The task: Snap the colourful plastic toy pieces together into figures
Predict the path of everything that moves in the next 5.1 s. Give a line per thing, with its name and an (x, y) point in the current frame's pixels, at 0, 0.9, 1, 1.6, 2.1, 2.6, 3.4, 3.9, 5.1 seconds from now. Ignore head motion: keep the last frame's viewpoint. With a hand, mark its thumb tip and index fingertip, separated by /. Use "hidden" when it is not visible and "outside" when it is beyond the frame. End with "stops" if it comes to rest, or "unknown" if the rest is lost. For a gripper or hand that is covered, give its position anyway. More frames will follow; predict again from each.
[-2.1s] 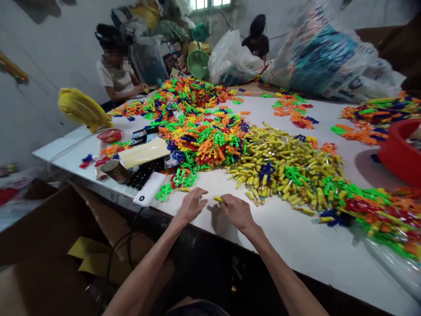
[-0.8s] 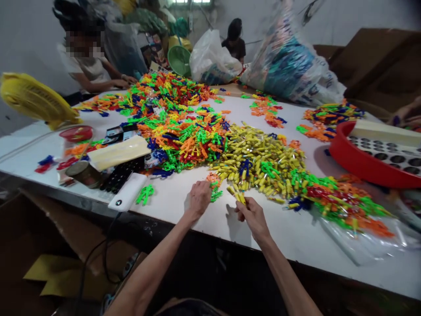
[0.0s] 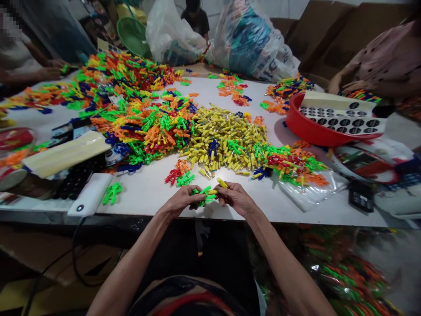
green plastic toy figure: (207, 196) (212, 201) (214, 204) hidden hidden hidden hidden hidden hidden
green plastic toy figure: (185, 179) (185, 179) (185, 179) (186, 175) (214, 184) (218, 193) (289, 159) hidden hidden
red plastic toy figure: (174, 176) (174, 176) (174, 176) (174, 176) (174, 176) (174, 176) (173, 176) (173, 176) (198, 184)
yellow plastic toy peg: (212, 192) (220, 199) (222, 202) hidden hidden hidden hidden hidden hidden
yellow plastic toy peg: (222, 183) (231, 192) (236, 193) (304, 160) (225, 178) (224, 192) (297, 162) hidden hidden
yellow plastic toy peg: hidden hidden hidden hidden hidden hidden hidden (200, 172) (205, 187)
left hand: (207, 196)/(204, 198) (218, 202)/(214, 204) (221, 204)/(216, 205) (186, 183)/(185, 179) (216, 188)/(213, 189) (221, 193)/(218, 197) (186, 179)/(184, 172) (178, 180)/(175, 172) (198, 178)/(197, 180)
right hand: (218, 189)/(216, 192) (227, 196)/(225, 198) (229, 198)/(227, 201) (297, 158)/(298, 160) (230, 179)/(225, 179) (226, 189)/(226, 194) (290, 163)/(294, 162) (205, 175)/(202, 176) (208, 189)/(207, 186)

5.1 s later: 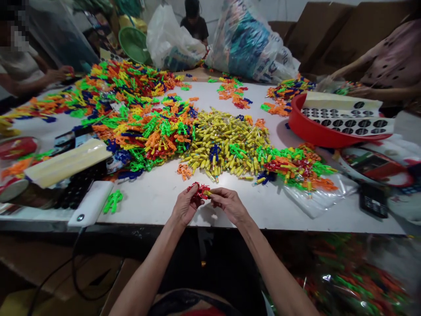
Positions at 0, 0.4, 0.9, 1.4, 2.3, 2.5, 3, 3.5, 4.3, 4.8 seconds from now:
red plastic toy figure: (200, 193) (198, 193) (208, 191) (261, 169) hidden hidden hidden hidden hidden hidden
orange plastic toy figure: (185, 171) (185, 171) (185, 171) (185, 171) (198, 187) (200, 191) (208, 192) (206, 193) (274, 161) hidden
yellow plastic toy peg: (208, 194) (209, 194) (217, 194) (265, 173) hidden hidden hidden hidden hidden hidden
yellow plastic toy peg: hidden hidden hidden hidden (241, 174) (232, 185) (217, 192) (216, 191) (284, 164) hidden
left hand: (200, 185)/(199, 187) (203, 185)/(202, 189) (214, 185)/(214, 188) (201, 175)/(197, 170) (200, 186)/(197, 184) (206, 190)/(202, 188) (210, 191)/(209, 190) (210, 192)/(209, 191) (213, 170)/(211, 167) (199, 171)/(200, 161)
right hand: (211, 196)/(209, 193) (210, 195)/(215, 195) (222, 197)/(224, 196) (269, 175)/(270, 175) (249, 179)/(243, 178) (233, 182)/(234, 177) (222, 193)/(224, 190) (222, 192)/(223, 191) (287, 165)/(289, 164) (212, 177)/(212, 175)

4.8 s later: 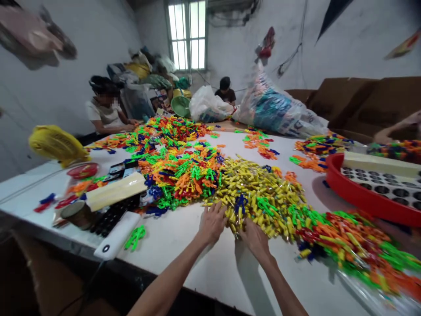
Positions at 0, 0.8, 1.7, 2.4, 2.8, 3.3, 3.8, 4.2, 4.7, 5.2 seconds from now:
bunch of colourful toy figures: (196, 176) (196, 199) (209, 215) stops
green plastic toy figure: hidden hidden (233, 254) (238, 265) (243, 275) (245, 277) (337, 224) hidden hidden hidden
yellow plastic toy peg: hidden hidden (237, 244) (252, 258) (252, 274) (249, 272) (350, 231) hidden hidden hidden
red plastic toy figure: hidden hidden hidden hidden hidden hidden hidden hidden (218, 237) (229, 255)
left hand: (227, 219)/(228, 208) (199, 209)/(204, 201) (241, 258)/(234, 258) (245, 263)/(240, 262) (251, 281)/(243, 275) (253, 285)/(245, 279) (227, 214)/(232, 208) (207, 205)/(211, 206) (221, 230)/(215, 229) (236, 256)/(232, 253)

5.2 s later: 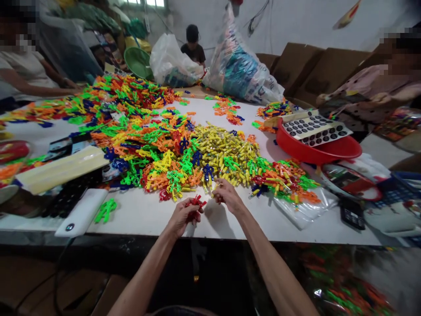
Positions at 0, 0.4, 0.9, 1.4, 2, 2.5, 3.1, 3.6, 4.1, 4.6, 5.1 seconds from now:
red plastic toy figure: (196, 206) (200, 208) (202, 208) (282, 167) hidden hidden hidden hidden hidden hidden hidden
yellow plastic toy peg: (214, 191) (208, 205) (210, 207) (288, 173) hidden hidden hidden hidden hidden hidden hidden
dark blue plastic toy figure: (208, 172) (208, 172) (208, 172) (211, 173) (230, 177) hidden hidden hidden hidden hidden hidden
dark blue plastic toy figure: (261, 189) (261, 189) (261, 189) (261, 189) (257, 183) (256, 169) (254, 164) stops
orange plastic toy figure: hidden hidden hidden hidden hidden (188, 194) (196, 198) (209, 212) (211, 217) (261, 176) hidden
yellow plastic toy peg: hidden hidden hidden hidden hidden hidden (215, 186) (217, 207) (218, 214) (267, 180) hidden
left hand: (202, 205)/(199, 205) (205, 208)/(202, 207) (210, 209)/(205, 207) (210, 174)/(208, 172) (191, 175)/(195, 172) (193, 190)/(191, 187) (202, 197)/(200, 197) (215, 213)/(215, 214) (217, 219)/(215, 220) (183, 197)/(188, 193) (176, 192)/(180, 187)
right hand: (212, 191)/(212, 184) (211, 201)/(212, 200) (213, 201)/(216, 203) (273, 170)/(279, 167) (254, 177)/(252, 178) (254, 175)/(258, 169) (219, 186)/(218, 187) (219, 201)/(219, 206) (219, 206)/(221, 213) (263, 175)/(264, 175) (210, 191)/(208, 186)

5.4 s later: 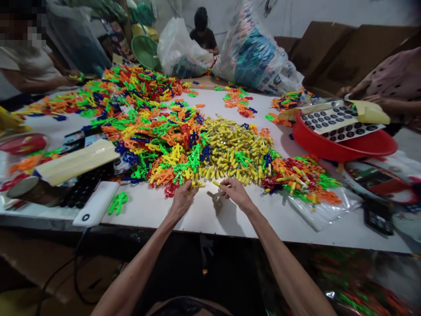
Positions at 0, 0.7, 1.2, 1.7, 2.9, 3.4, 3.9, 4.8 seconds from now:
yellow plastic toy figure: (192, 183) (214, 213) (214, 217) (241, 189) (296, 167) stops
yellow plastic toy peg: (218, 184) (220, 207) (221, 212) (251, 188) hidden hidden hidden hidden
green plastic toy figure: hidden hidden hidden hidden (175, 162) (212, 206) (219, 209) hidden
yellow plastic toy peg: hidden hidden hidden hidden (219, 186) (220, 200) (225, 206) hidden
left hand: (200, 188)/(197, 189) (222, 217)/(220, 195) (221, 220)/(221, 196) (215, 192)/(213, 180) (179, 164)/(178, 163) (217, 205)/(213, 205) (222, 210)/(217, 209) (190, 179)/(193, 177)
right hand: (218, 186)/(220, 188) (223, 201)/(221, 205) (226, 207)/(221, 208) (259, 189)/(258, 188) (219, 189)/(220, 186) (225, 196)/(223, 199) (229, 200)/(227, 205) (257, 179)/(249, 179)

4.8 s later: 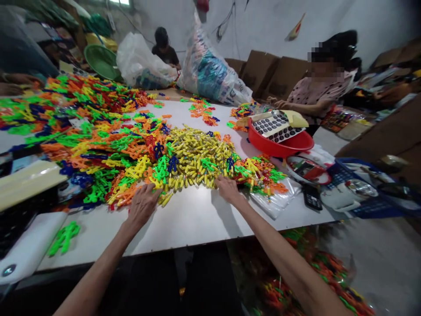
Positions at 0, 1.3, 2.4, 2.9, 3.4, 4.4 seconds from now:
green plastic toy figure: (155, 183) (187, 232) (233, 179) hidden hidden hidden
yellow plastic toy peg: (216, 183) (196, 225) (241, 182) hidden hidden hidden
orange plastic toy figure: hidden hidden hidden (160, 192) (187, 214) (190, 222)
yellow plastic toy peg: hidden (223, 225) (250, 192) (205, 208) (197, 220) (197, 222)
left hand: (157, 196)/(162, 193) (194, 235)/(189, 233) (170, 208)/(175, 204) (166, 194)/(163, 194) (189, 213)/(184, 210) (193, 215)/(186, 216)
right hand: (223, 185)/(217, 186) (198, 220)/(204, 225) (244, 180)/(244, 185) (201, 200)/(198, 198) (199, 218)/(195, 213) (201, 219)/(203, 217)

